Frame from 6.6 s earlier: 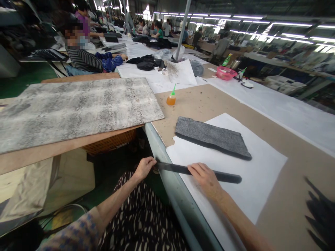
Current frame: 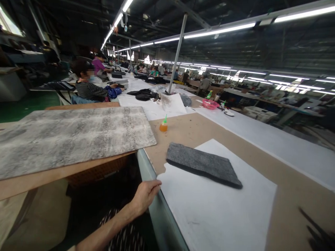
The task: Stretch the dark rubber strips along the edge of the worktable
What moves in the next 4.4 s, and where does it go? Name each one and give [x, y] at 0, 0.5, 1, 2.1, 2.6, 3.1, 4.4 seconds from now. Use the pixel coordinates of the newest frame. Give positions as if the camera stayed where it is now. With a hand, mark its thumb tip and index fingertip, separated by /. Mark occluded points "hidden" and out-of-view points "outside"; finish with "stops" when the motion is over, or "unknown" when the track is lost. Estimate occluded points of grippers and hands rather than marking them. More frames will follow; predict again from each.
dark rubber strip: hidden hidden [200, 177] hidden hidden [214, 223] [204, 215]
left hand: [159, 186]/[163, 188] [169, 184]/[173, 186] [172, 177]/[177, 174] [182, 184]/[187, 170] [181, 177]/[181, 172] [179, 190]/[180, 196] [172, 192]/[174, 186]

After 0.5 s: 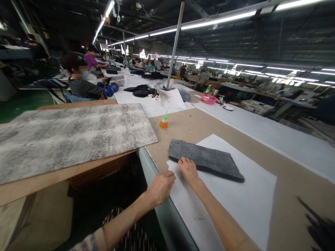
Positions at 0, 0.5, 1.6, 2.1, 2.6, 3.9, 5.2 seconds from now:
dark rubber strip: hidden [203, 172] hidden hidden [221, 218] [209, 210] hidden
left hand: [173, 181]/[177, 183] [175, 174]/[180, 171] [185, 181]/[190, 166] [184, 174]/[184, 168] [184, 187]/[184, 193] [177, 189]/[178, 183] unknown

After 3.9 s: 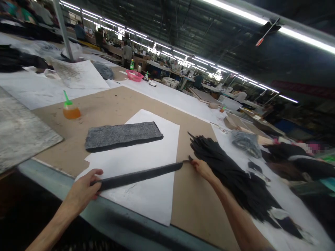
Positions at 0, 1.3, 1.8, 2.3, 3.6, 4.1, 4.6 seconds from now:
dark rubber strip: [202, 165] [254, 158] hidden hidden hidden hidden hidden
right hand: [197, 166]/[192, 165] [284, 139]/[287, 141] unknown

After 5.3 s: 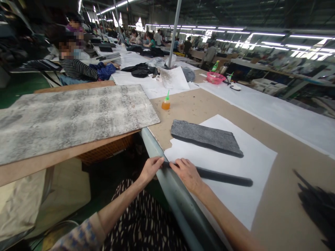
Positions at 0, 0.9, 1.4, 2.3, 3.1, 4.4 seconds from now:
dark rubber strip: [204, 174] [185, 168] [178, 171] [158, 173] [160, 174] [147, 175]
left hand: [164, 160]/[164, 166] [158, 163]/[157, 169] [150, 165]/[150, 170] [139, 161]/[141, 163] [169, 170]/[167, 174] [148, 173]/[145, 178]
right hand: [178, 169]/[171, 165] [187, 168]/[181, 165] [192, 172]/[185, 169] [178, 172]/[174, 170] [192, 173]/[186, 171] [191, 173]/[186, 172]

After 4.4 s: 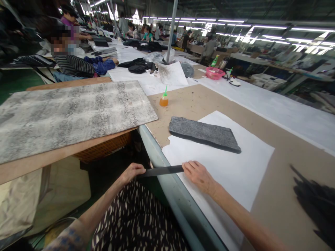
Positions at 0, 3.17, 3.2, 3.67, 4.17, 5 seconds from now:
dark rubber strip: [144, 173] outside outside hidden hidden hidden
left hand: [146, 170]/[143, 176] [175, 171]/[175, 168] [176, 171]/[176, 168] [174, 159]/[178, 160] [178, 153]/[182, 155] [175, 143]/[182, 140]
right hand: [188, 169]/[184, 169] outside outside [188, 142]/[184, 140] [187, 135]/[185, 138] [195, 134]/[193, 135]

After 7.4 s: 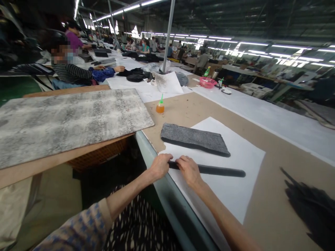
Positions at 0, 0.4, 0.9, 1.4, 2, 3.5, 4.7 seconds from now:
dark rubber strip: [204, 169] [203, 169] [203, 168] [202, 168] [197, 174] [168, 175] [147, 183]
left hand: [165, 163]/[173, 160] [166, 160]/[168, 163] [164, 170]/[167, 169] [160, 166]/[168, 166] [154, 162]/[157, 164] [143, 171]/[141, 178] [161, 173]/[158, 180]
right hand: [178, 163]/[175, 163] [178, 163]/[175, 164] [178, 167]/[176, 167] [178, 168]/[171, 163] [175, 171]/[168, 166] [174, 174]/[169, 172] [169, 175]/[167, 176]

